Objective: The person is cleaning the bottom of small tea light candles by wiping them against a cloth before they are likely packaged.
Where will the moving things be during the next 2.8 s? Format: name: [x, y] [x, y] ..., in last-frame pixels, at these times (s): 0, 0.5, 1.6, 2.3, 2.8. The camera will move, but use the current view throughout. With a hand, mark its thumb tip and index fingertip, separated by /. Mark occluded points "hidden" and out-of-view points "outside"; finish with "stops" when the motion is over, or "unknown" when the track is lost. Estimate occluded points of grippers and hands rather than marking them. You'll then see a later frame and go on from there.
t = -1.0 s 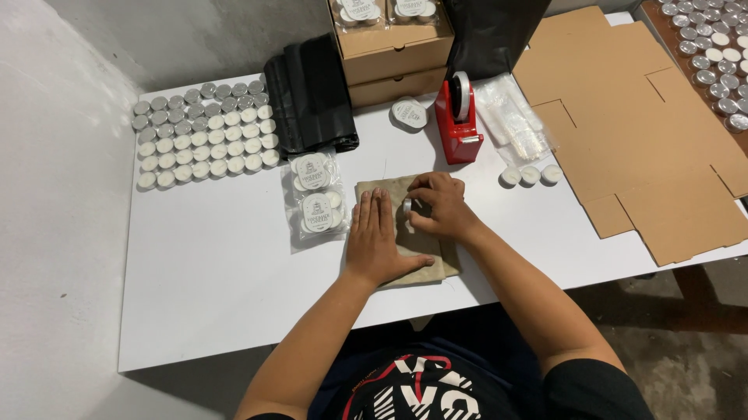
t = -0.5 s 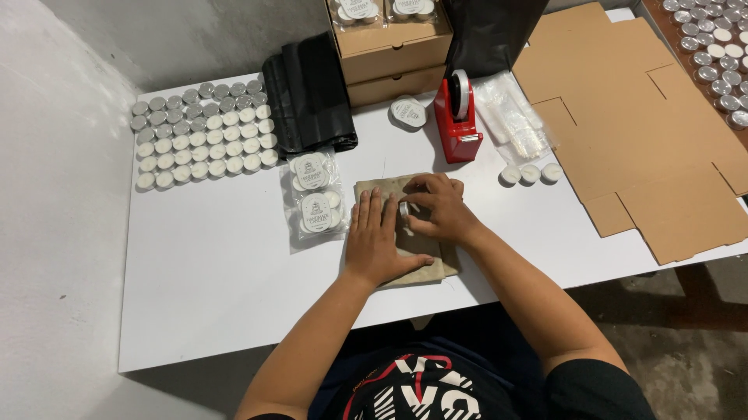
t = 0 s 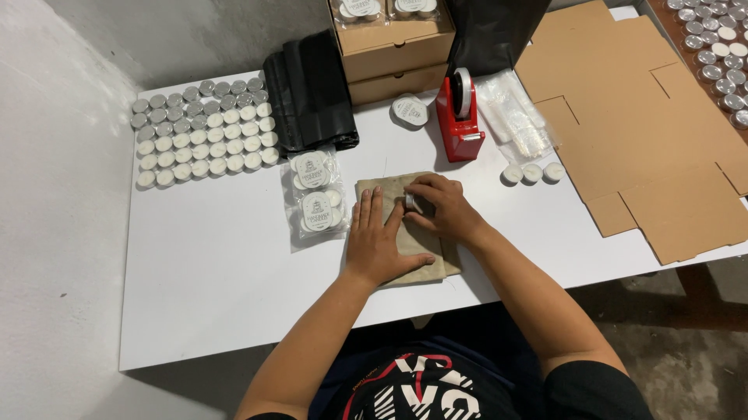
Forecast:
small white tea light candle: [410, 202] [407, 200] [408, 207] [407, 205] [417, 217]
right hand: [408, 213]/[407, 188] [404, 209]/[406, 191] [402, 218]/[405, 201] [402, 213]/[404, 198] [415, 226]/[410, 209]

